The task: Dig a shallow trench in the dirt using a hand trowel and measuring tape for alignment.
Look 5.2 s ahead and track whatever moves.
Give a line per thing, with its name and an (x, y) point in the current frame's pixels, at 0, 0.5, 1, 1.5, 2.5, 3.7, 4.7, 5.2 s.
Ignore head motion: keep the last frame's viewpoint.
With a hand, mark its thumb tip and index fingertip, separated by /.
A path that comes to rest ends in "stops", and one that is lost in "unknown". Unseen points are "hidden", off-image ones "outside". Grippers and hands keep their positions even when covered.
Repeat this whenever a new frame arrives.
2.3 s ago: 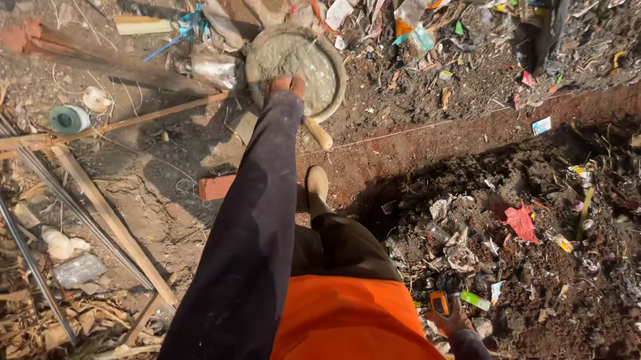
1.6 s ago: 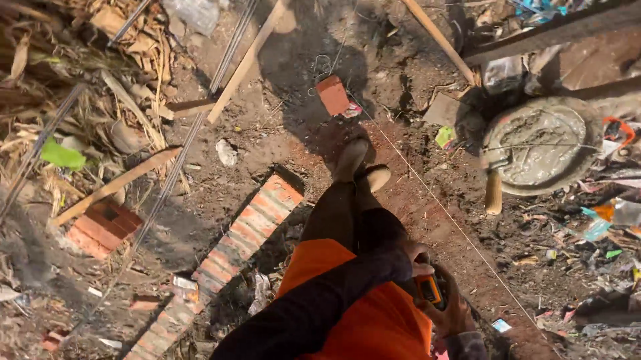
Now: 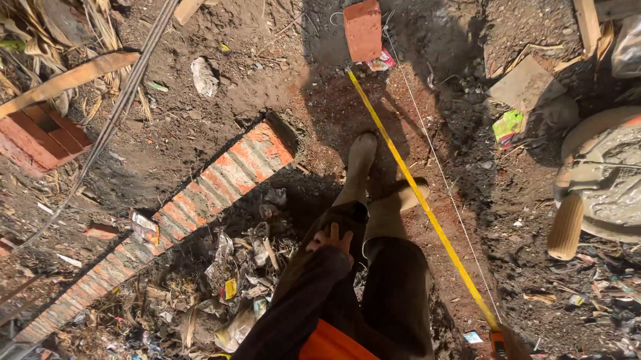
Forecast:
orange tape measure: hidden (457, 281) (451, 260) (449, 256) (456, 250) (455, 250) (441, 240) (440, 303)
left hand: (348, 258)/(346, 234) (352, 256)/(349, 237) (353, 254)/(353, 239) (350, 252)/(349, 238) (348, 248)/(346, 234) (348, 248)/(346, 234) (390, 193)/(388, 185) (403, 195)/(408, 177)

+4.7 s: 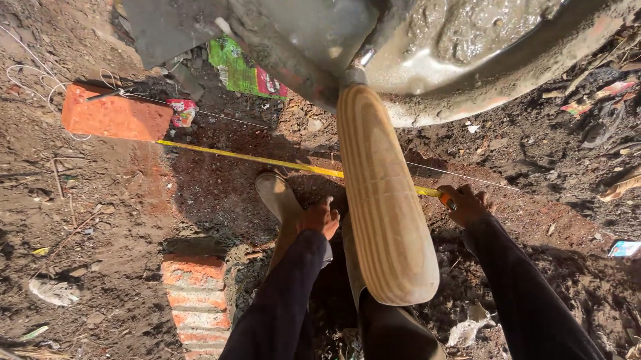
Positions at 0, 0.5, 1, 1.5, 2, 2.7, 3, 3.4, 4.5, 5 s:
orange tape measure: (447, 200) (512, 287) (491, 313) (467, 307) (392, 334) outside outside stops
wooden-handled trowel: (365, 125) (365, 125) (365, 125) (365, 125) (365, 125) (365, 125) (365, 125) (355, 101) outside outside
mortar bucket with wire handle: (431, 40) (431, 40) (431, 40) (431, 40) (431, 40) (431, 40) (431, 40) (431, 40) (431, 40) outside
left hand: (334, 214)/(328, 205) (357, 195)/(345, 172) (355, 199)/(353, 181) (218, 221)/(235, 220) (357, 316)/(353, 270) (380, 301)/(372, 282) (464, 319)/(449, 291) (444, 311)/(437, 297) outside unknown
right hand: (454, 215)/(438, 192) (514, 299)/(497, 269) (496, 348)/(481, 314) (467, 335)/(455, 271) outside/(389, 279) outside outside (302, 150)/(293, 131) outside unknown

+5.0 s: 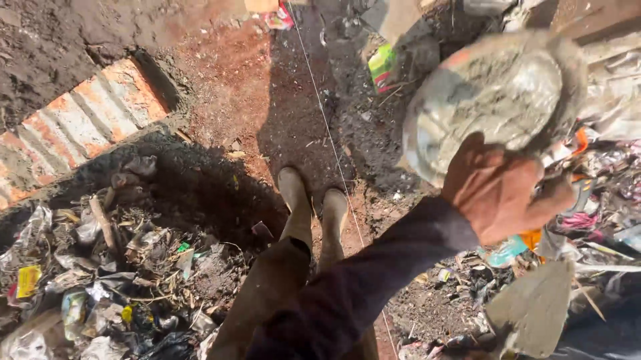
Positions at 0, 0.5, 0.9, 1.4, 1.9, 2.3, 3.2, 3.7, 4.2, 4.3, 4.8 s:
wooden-handled trowel: (459, 261) (400, 274) (357, 203) (327, 174) (330, 189) (324, 179) (328, 177) (325, 164) (329, 180) (322, 172) (283, 173)
mortar bucket with wire handle: (494, 108) (278, 205) (236, 172) (232, 178) stops
left hand: (565, 197)/(515, 205) (283, 217)/(276, 249) (235, 195)/(241, 202) (278, 210)/(277, 206) (304, 211)/(301, 205) (307, 215)/(303, 208) (308, 210)/(305, 203) (312, 212)/(310, 204) (306, 213)/(304, 205) (305, 212)/(304, 205) (249, 209)/(244, 201)

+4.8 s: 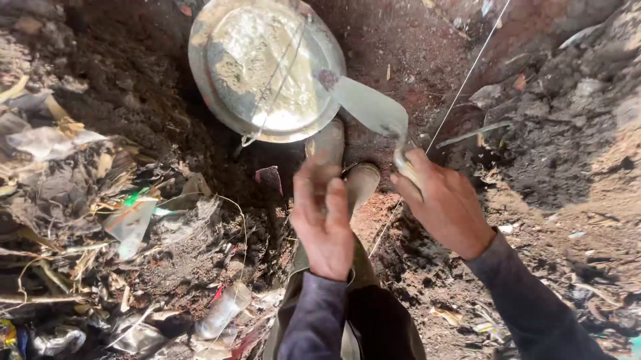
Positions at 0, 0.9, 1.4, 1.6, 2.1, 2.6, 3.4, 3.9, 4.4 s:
wooden-handled trowel: (381, 118) (299, 119) (421, 124) (418, 151) (391, 127) (412, 131) (384, 143) (401, 128) (317, 103)
left hand: (336, 182)/(321, 155) (245, 181)/(229, 155) (286, 201)/(268, 177) (284, 201)/(269, 180) (302, 197)/(285, 174) (306, 195)/(287, 172) (301, 194)/(281, 166) (256, 194)/(235, 171) (220, 191)/(203, 170)
right hand: (395, 177)/(406, 162) (315, 165)/(311, 160) (429, 176)/(436, 169) (409, 195)/(417, 190) (393, 158)/(388, 163) (412, 160)/(405, 169) (390, 164)/(385, 174) (400, 188)/(406, 182) (321, 140)/(332, 128)

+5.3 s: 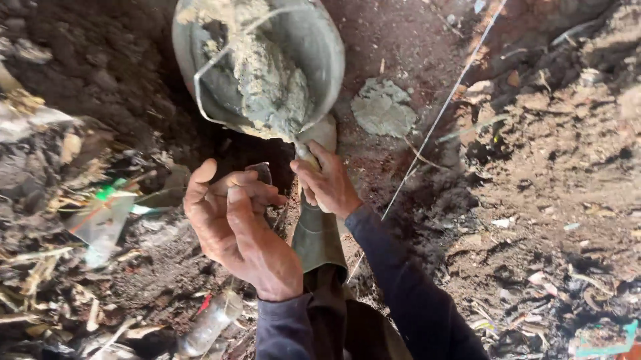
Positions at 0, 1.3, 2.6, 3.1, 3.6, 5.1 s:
wooden-handled trowel: (285, 122) (321, 62) (284, 120) (391, 181) (390, 161) (443, 209)
left hand: (231, 191)/(211, 168) (199, 151)/(149, 116) unknown
right hand: (294, 166)/(295, 164) (338, 105)/(343, 91) (289, 151)/(286, 142) (360, 209)/(366, 200) (377, 194)/(372, 195) (411, 238)/(423, 230)

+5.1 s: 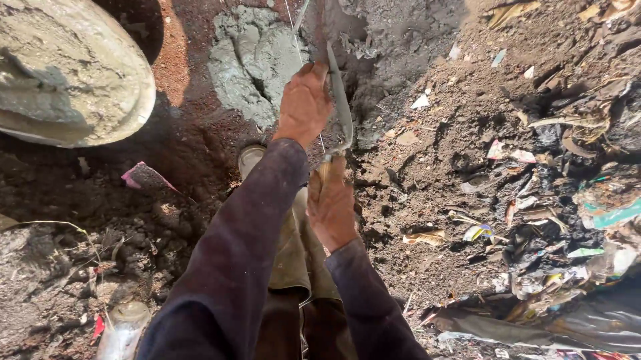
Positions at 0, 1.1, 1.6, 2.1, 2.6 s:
wooden-handled trowel: (342, 120) (316, 233) (312, 283) outside outside
left hand: (315, 86)/(323, 73) (203, 215)/(201, 210) outside (293, 187)/(290, 179) (340, 213)/(336, 198)
right hand: (316, 170)/(334, 155) (311, 279)/(324, 260) (303, 357)/(307, 333) outside outside

